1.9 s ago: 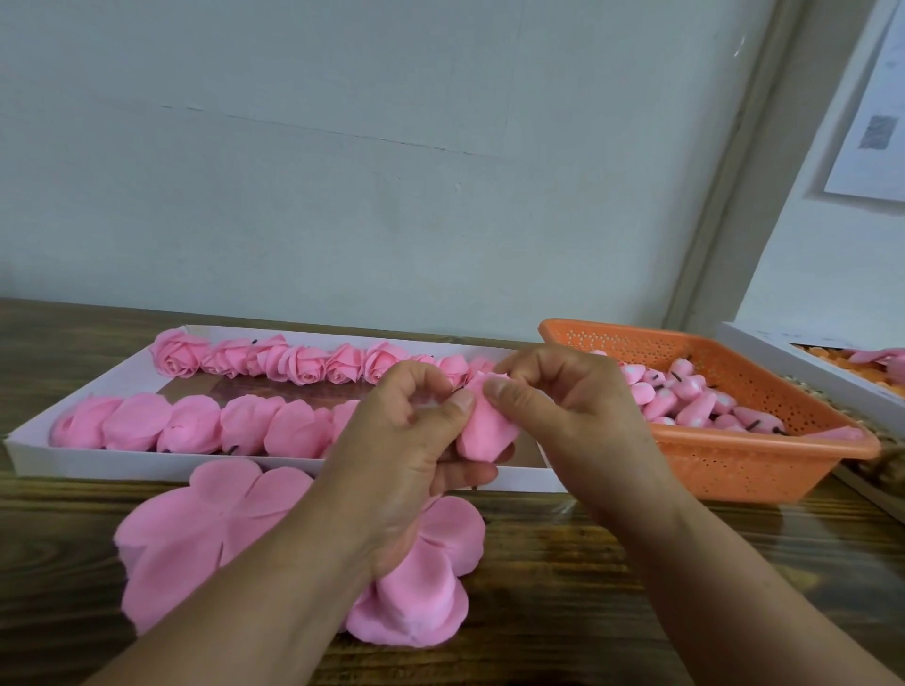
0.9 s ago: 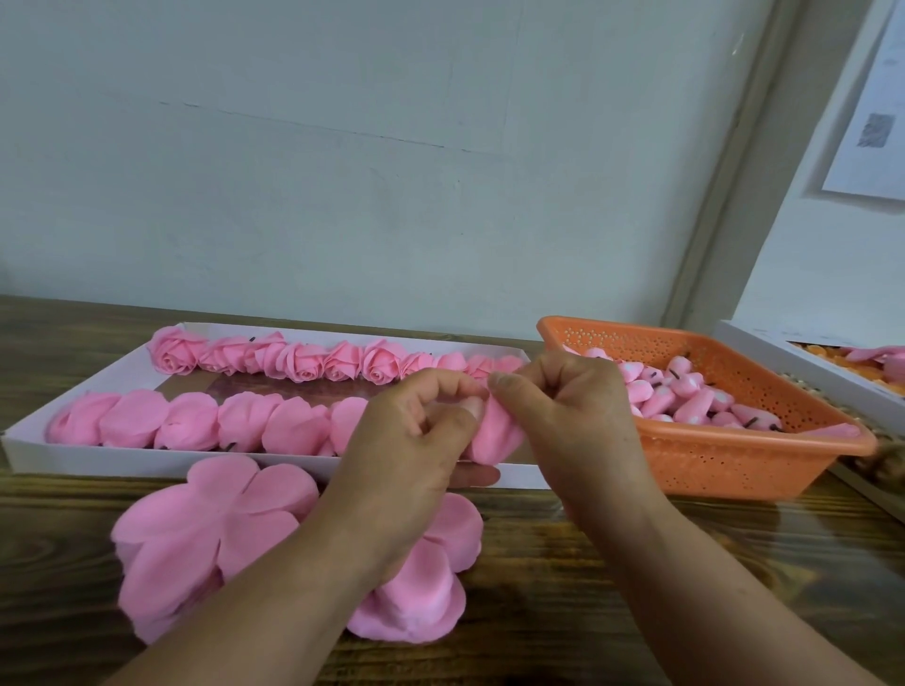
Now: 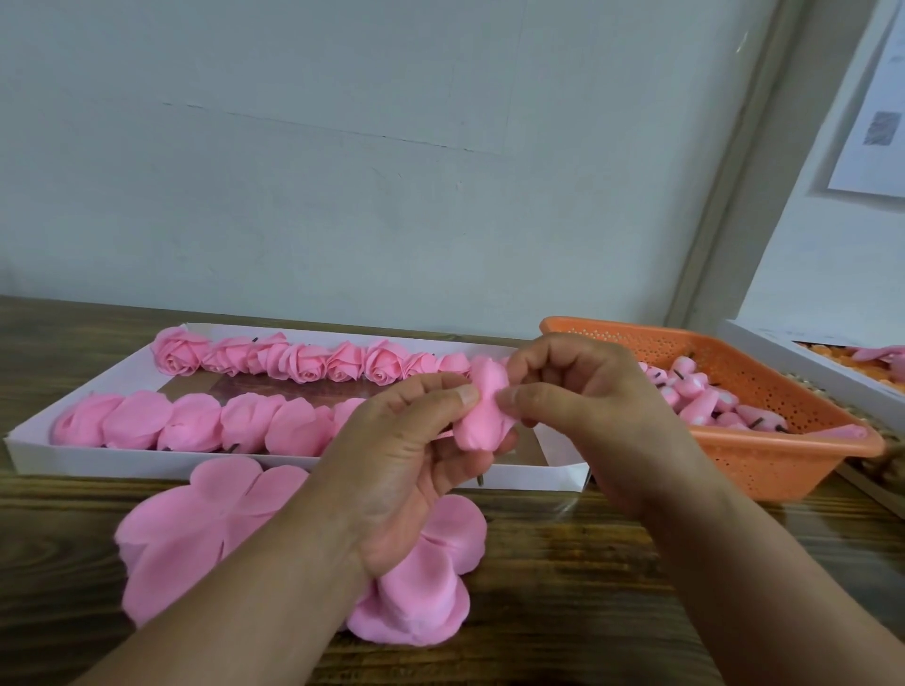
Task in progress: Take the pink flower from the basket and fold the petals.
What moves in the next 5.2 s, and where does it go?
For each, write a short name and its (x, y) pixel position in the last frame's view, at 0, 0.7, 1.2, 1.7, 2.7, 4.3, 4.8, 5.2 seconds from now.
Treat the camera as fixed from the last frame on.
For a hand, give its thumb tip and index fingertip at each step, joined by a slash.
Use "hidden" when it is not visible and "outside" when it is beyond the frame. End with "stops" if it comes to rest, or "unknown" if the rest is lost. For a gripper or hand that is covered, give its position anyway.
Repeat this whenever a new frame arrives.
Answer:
pink rose bud: (484, 407) (485, 410) (483, 406) (504, 422) (502, 512) (417, 384) (482, 429) (486, 443)
left hand: (475, 398)/(490, 385) (483, 404)/(502, 389) (489, 397)/(499, 375) (506, 421)/(524, 396) unknown
right hand: (494, 404)/(505, 398) (509, 401)/(504, 401) (508, 390)/(494, 370) (498, 417)/(492, 392) (464, 459)/(473, 444) (467, 412)/(457, 373) (470, 473)/(435, 381) (481, 470)/(464, 431)

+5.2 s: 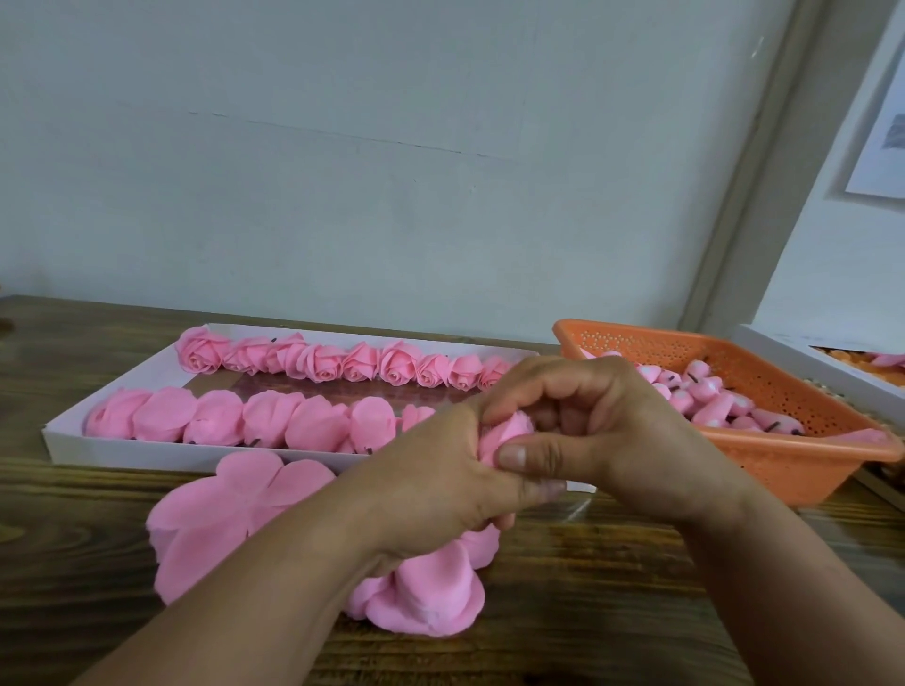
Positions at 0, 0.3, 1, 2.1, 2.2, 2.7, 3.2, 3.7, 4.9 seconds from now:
pink rose bud: (503, 436) (491, 431) (529, 408) (529, 393) (529, 389) (508, 407) (471, 448) stops
pink five-petal sheet: (431, 563) (431, 563) (422, 520) (439, 476) (439, 461) (450, 446) (456, 461) (465, 474) (474, 491)
right hand: (498, 462)/(481, 424) (495, 436)/(489, 420) (539, 396)/(540, 395) (542, 380)/(543, 377) (544, 376)/(542, 370) (525, 394)/(520, 394) (474, 443)/(470, 448) (477, 441)/(471, 452) (483, 464)/(477, 444)

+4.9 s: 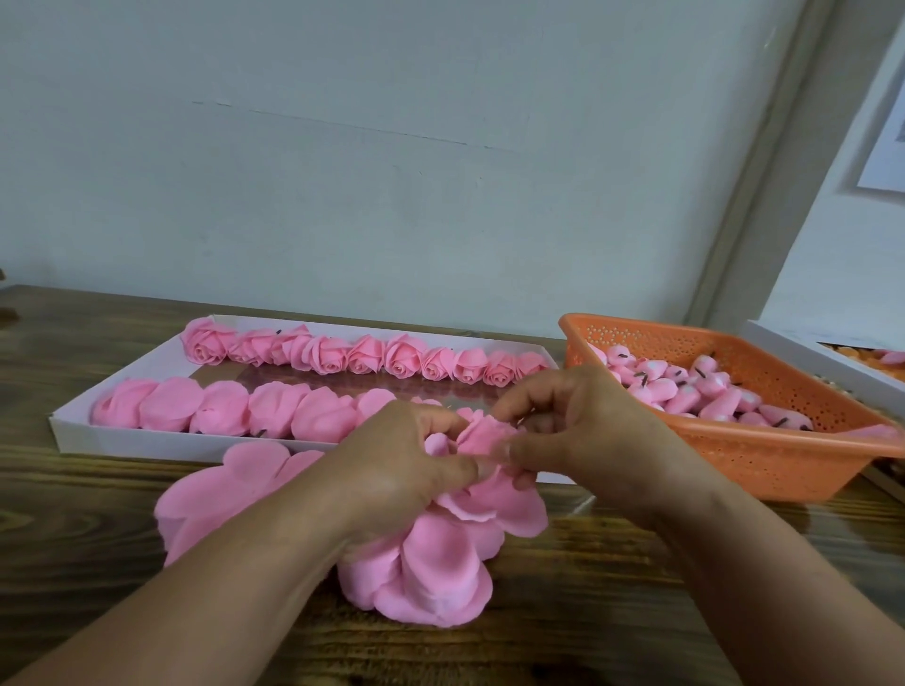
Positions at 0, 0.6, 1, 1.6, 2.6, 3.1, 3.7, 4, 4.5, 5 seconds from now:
pink rose bud: (482, 446) (482, 475) (476, 468) (494, 429) (494, 445) (491, 452) (518, 421) (497, 429) (483, 434) (470, 432)
pink five-petal sheet: (482, 484) (481, 513) (475, 507) (482, 444) (501, 480) (491, 483) (519, 441) (502, 453) (497, 459) (473, 453)
left hand: (491, 473)/(497, 471) (483, 498)/(487, 494) (479, 496)/(488, 489) (460, 423)/(472, 434) (466, 409)/(489, 454) (488, 454)/(495, 464) (478, 377)/(495, 409) (471, 410)/(495, 439) (458, 395)/(492, 427) (441, 400)/(475, 408)
right hand: (491, 457)/(485, 437) (490, 493)/(473, 458) (485, 489)/(470, 456) (508, 414)/(513, 419) (503, 422)/(504, 423) (513, 471)/(479, 439) (521, 402)/(521, 396) (508, 407)/(501, 414) (498, 413)/(488, 422) (487, 418)/(473, 423)

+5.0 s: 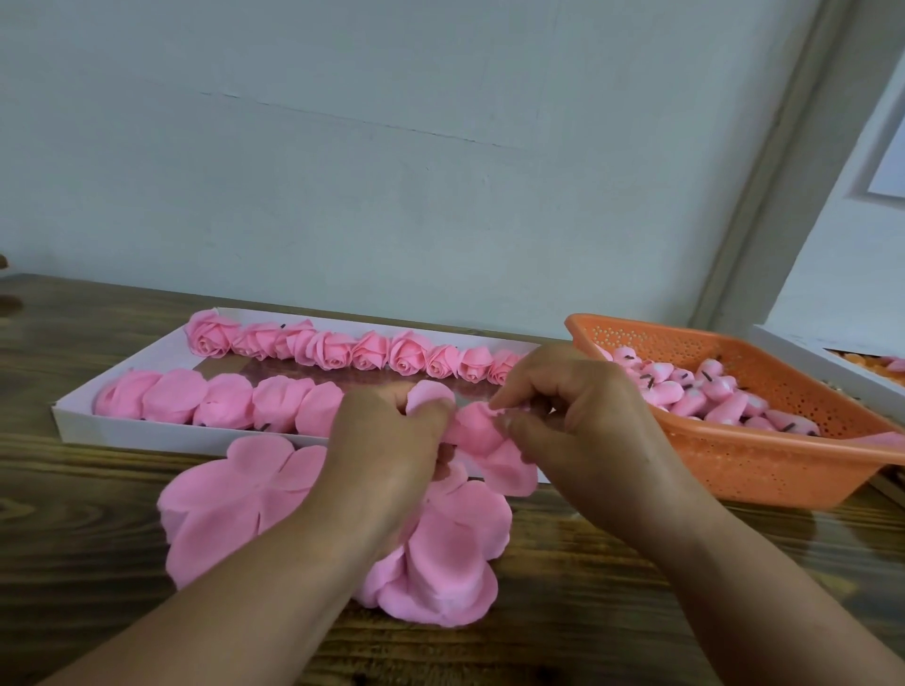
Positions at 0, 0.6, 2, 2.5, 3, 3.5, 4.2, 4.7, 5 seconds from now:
pink rose bud: (478, 429) (498, 427) (500, 439) (505, 452) (534, 427) (544, 424) (513, 441) (509, 439) (518, 442)
pink five-petal sheet: (481, 450) (494, 465) (495, 483) (503, 498) (520, 480) (525, 482) (507, 481) (495, 476) (505, 481)
left hand: (448, 396)/(484, 405) (498, 406)/(511, 403) (506, 443)/(525, 434) (512, 453)/(508, 425) (464, 479)/(542, 425) (505, 479)/(565, 421) (509, 430)/(489, 413) (500, 410)/(513, 418) (526, 445)/(528, 412)
right hand: (496, 415)/(482, 420) (502, 406)/(494, 415) (515, 442)/(499, 421) (518, 447)/(499, 430) (557, 416)/(537, 406) (557, 422)/(543, 397) (525, 433)/(518, 416) (539, 418)/(509, 417) (540, 415)/(507, 417)

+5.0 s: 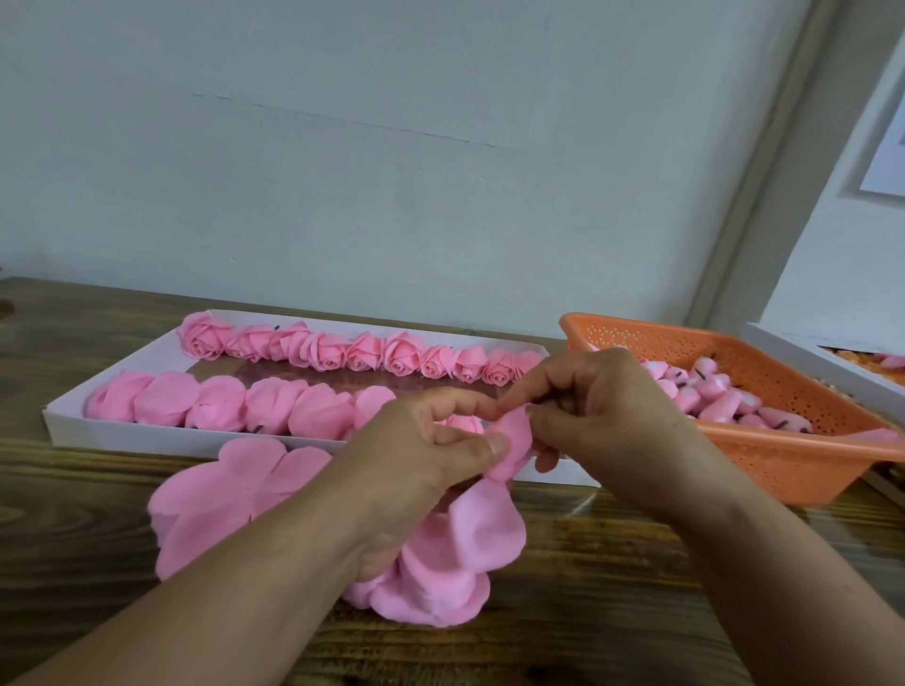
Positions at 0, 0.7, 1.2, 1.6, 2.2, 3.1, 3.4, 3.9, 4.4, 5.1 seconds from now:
pink rose bud: (509, 441) (483, 394) (490, 393) (496, 394) (498, 392) (502, 396) (496, 378) stops
pink five-petal sheet: (496, 481) (487, 442) (500, 403) (500, 391) (498, 392) (502, 396) (496, 378) stops
left hand: (516, 444)/(519, 412) (480, 407)/(516, 394) (484, 408)/(511, 395) (487, 414)/(528, 396) (496, 389)/(529, 391) (489, 401)/(540, 412) (495, 374)/(545, 391) (485, 380)/(539, 382) (498, 378)/(540, 385) (488, 372)/(529, 392)
right hand: (532, 415)/(498, 417) (545, 402)/(509, 364) (473, 426)/(473, 430) (483, 399)/(504, 389) (495, 384)/(513, 393) (538, 336)/(540, 367) (582, 312)/(557, 343) (500, 397)/(514, 370) (537, 369)/(517, 364) (534, 377)/(523, 378)

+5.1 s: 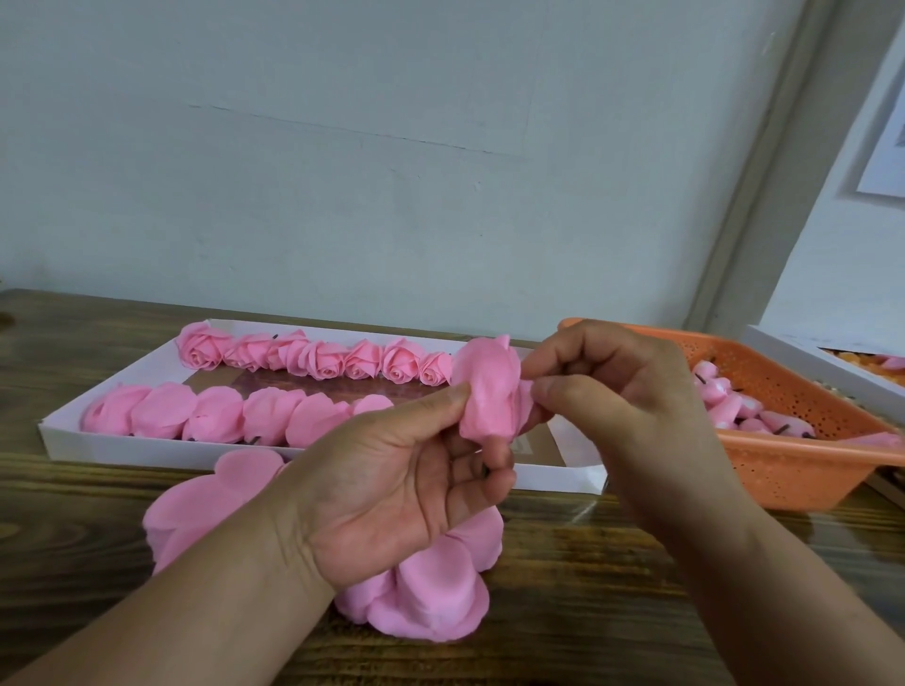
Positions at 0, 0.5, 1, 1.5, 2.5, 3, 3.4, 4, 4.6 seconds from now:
pink rose bud: (489, 388) (490, 392) (491, 406) (482, 416) hidden hidden hidden hidden hidden
pink five-petal sheet: (489, 388) (490, 392) (491, 406) (482, 416) hidden hidden hidden hidden hidden
left hand: (484, 383)/(525, 403) (483, 398)/(525, 402) (485, 409)/(527, 410) (495, 402)/(525, 422) unknown
right hand: (530, 387)/(519, 388) (519, 389)/(524, 411) (506, 401)/(527, 417) (472, 421)/(468, 375) unknown

